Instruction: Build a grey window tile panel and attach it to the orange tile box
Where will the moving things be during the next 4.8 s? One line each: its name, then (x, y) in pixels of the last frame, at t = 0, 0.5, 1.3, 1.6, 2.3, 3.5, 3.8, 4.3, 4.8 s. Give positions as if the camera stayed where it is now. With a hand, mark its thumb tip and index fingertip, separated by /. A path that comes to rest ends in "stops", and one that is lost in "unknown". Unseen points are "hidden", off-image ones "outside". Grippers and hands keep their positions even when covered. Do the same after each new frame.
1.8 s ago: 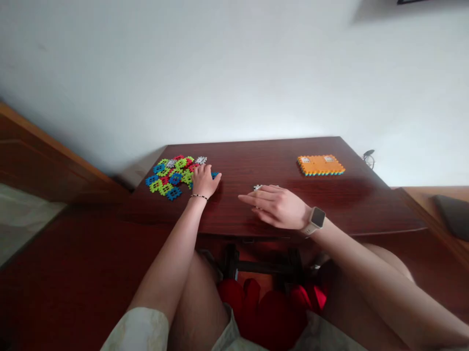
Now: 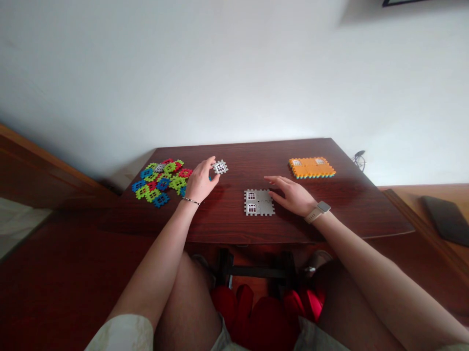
grey window tile: (221, 168) (248, 182) (260, 187) (263, 187) (268, 188) (265, 188) (265, 188) (277, 187) (279, 194)
left hand: (216, 175)/(216, 158) (241, 190)/(246, 172) (254, 195)/(262, 176) (256, 195)/(264, 176) (260, 197)/(263, 193) (258, 198)/(262, 193) (259, 199)/(265, 191) (267, 217)/(267, 183) (268, 218)/(268, 185)
right hand: (271, 192)/(262, 177) (260, 187)/(260, 168) (264, 190)/(259, 177) (268, 187)/(264, 179) (272, 189)/(269, 182) (270, 192)/(267, 184) (271, 192)/(267, 183) (281, 187)/(277, 177) (282, 196)/(278, 186)

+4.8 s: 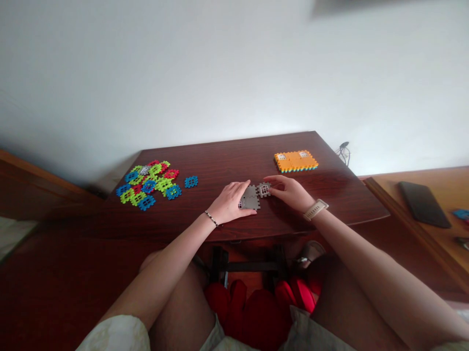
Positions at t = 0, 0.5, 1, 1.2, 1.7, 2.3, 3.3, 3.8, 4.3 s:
left hand: (255, 213)/(253, 181) (255, 214)/(253, 181) (256, 214)/(254, 182) (256, 214)/(255, 184) (256, 214)/(258, 193) stops
right hand: (267, 191)/(263, 181) (267, 200)/(260, 182) (265, 197)/(259, 185) (265, 197)/(258, 189) (265, 196)/(259, 191) (265, 195)/(260, 190) (264, 195)/(257, 190) stops

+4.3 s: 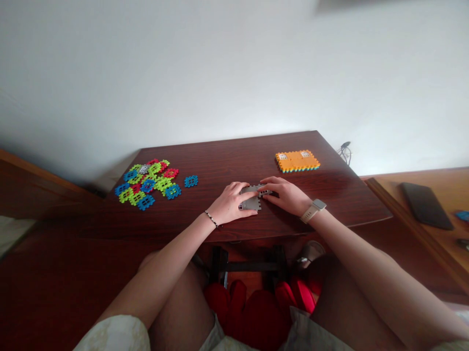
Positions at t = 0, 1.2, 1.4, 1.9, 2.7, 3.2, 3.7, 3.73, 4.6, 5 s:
right hand: (263, 195)/(257, 193) (274, 192)/(272, 190) (275, 191)/(273, 191) (273, 190)/(272, 191) stops

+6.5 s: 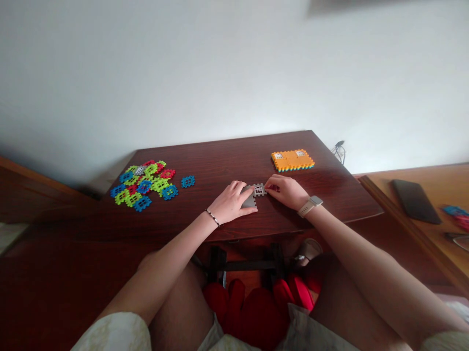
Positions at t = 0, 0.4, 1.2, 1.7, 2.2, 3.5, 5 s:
grey window tile: (140, 171) (140, 171) (140, 171) (140, 171) hidden hidden (161, 165)
left hand: (257, 211)/(256, 190) (257, 211)/(257, 193) (254, 208)/(255, 197) (208, 176)/(208, 165) (155, 170)/(147, 165) (160, 175)/(157, 174) (160, 170)/(156, 168)
right hand: (267, 189)/(267, 192) (267, 189)/(267, 192) (266, 188)/(265, 189) (258, 183)/(259, 185) (246, 188)/(243, 186) stops

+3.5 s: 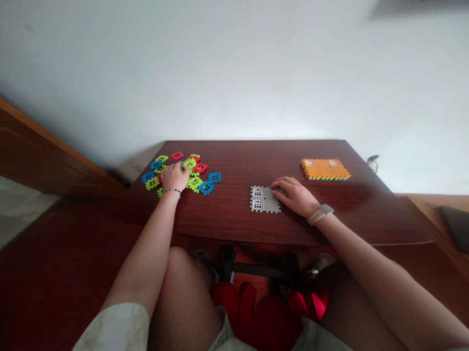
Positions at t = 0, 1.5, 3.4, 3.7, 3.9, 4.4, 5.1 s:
grey window tile: hidden (193, 158) (285, 177) (290, 179) (292, 183) (293, 189) (292, 203)
right hand: (274, 192)/(270, 190) (274, 193)/(270, 190) (290, 183)/(290, 169) (295, 185)/(294, 171) (298, 187)/(293, 174) (297, 192)/(291, 180) (296, 203)/(289, 193)

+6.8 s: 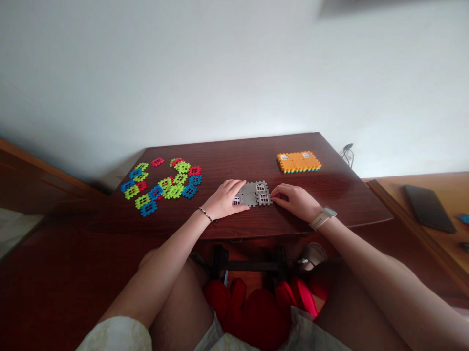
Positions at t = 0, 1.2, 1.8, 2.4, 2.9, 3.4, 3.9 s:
left hand: (249, 208)/(249, 183) (251, 210)/(258, 201) stops

